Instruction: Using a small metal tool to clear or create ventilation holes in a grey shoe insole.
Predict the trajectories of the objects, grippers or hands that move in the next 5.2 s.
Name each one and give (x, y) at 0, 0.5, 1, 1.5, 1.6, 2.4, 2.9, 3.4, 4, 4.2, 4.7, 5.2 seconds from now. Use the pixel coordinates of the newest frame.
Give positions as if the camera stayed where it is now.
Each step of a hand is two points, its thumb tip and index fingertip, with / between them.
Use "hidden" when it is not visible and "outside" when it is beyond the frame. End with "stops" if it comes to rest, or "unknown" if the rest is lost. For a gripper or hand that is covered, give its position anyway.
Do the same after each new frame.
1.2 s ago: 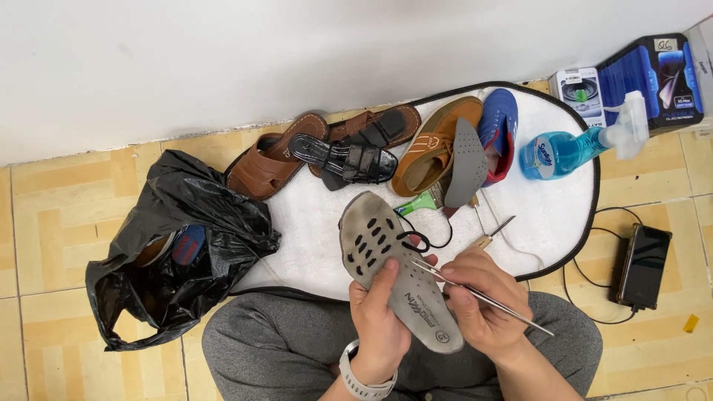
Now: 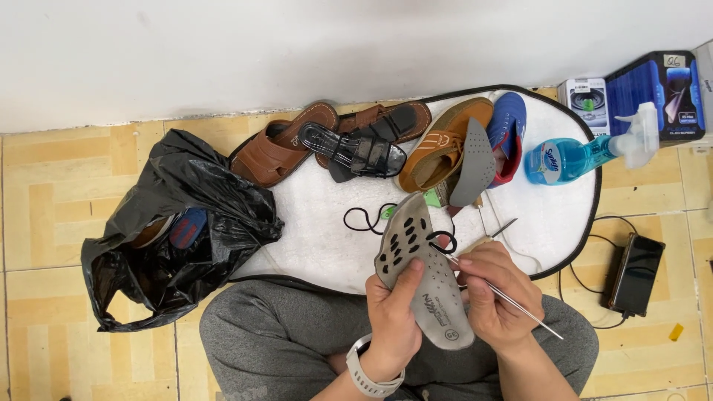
grey insole with black lacing: (423, 273) (424, 272) (429, 274) (425, 271) (425, 271) (424, 271) (427, 275) (424, 271) (423, 271) (423, 273) (421, 268) (405, 253)
left hand: (418, 267)/(427, 254) (419, 268)/(428, 257) (423, 268)/(433, 250) (420, 267)/(429, 254) (421, 267)/(430, 250) (421, 267)/(430, 250) (420, 271)/(431, 264) (420, 267)/(430, 254) (423, 268)/(432, 246) (422, 268)/(433, 246) (420, 266)/(420, 233) (407, 261)/(396, 218)
right hand: (467, 276)/(458, 266) (476, 283)/(469, 269) (476, 282)/(467, 270) (475, 286)/(469, 273) (477, 285)/(470, 272) (474, 287)/(469, 275) (466, 281)/(464, 273) (474, 290)/(471, 277) (472, 289)/(470, 278) (476, 291)/(471, 279) (461, 276)/(460, 268) (471, 274)/(470, 264)

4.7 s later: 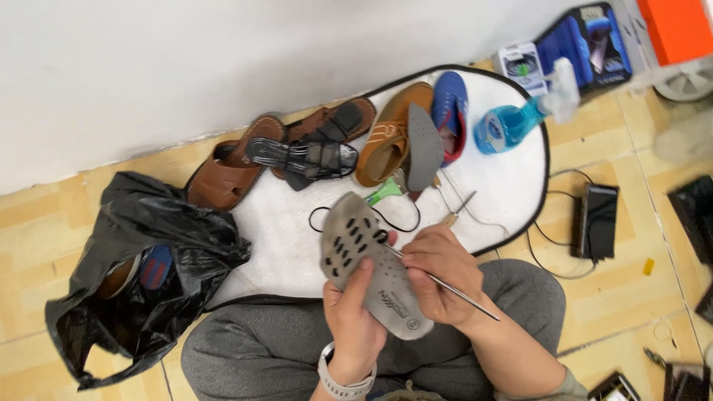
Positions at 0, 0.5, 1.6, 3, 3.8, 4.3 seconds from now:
grey insole with black lacing: (372, 267) (355, 256) (367, 272) (376, 276) stops
metal tweezers: (440, 282) (440, 279) (448, 290) (454, 285) (455, 279) (463, 264)
left hand: (370, 266)/(366, 233) (357, 263)/(342, 222) (363, 268)/(368, 236) (372, 272)/(383, 248) (374, 272)/(386, 248) (379, 271)/(392, 252)
right hand: (408, 269)/(405, 262) (413, 268)/(411, 258) (425, 281)/(420, 270) (438, 277)/(427, 270) (439, 269)/(426, 265) (455, 258)/(441, 255)

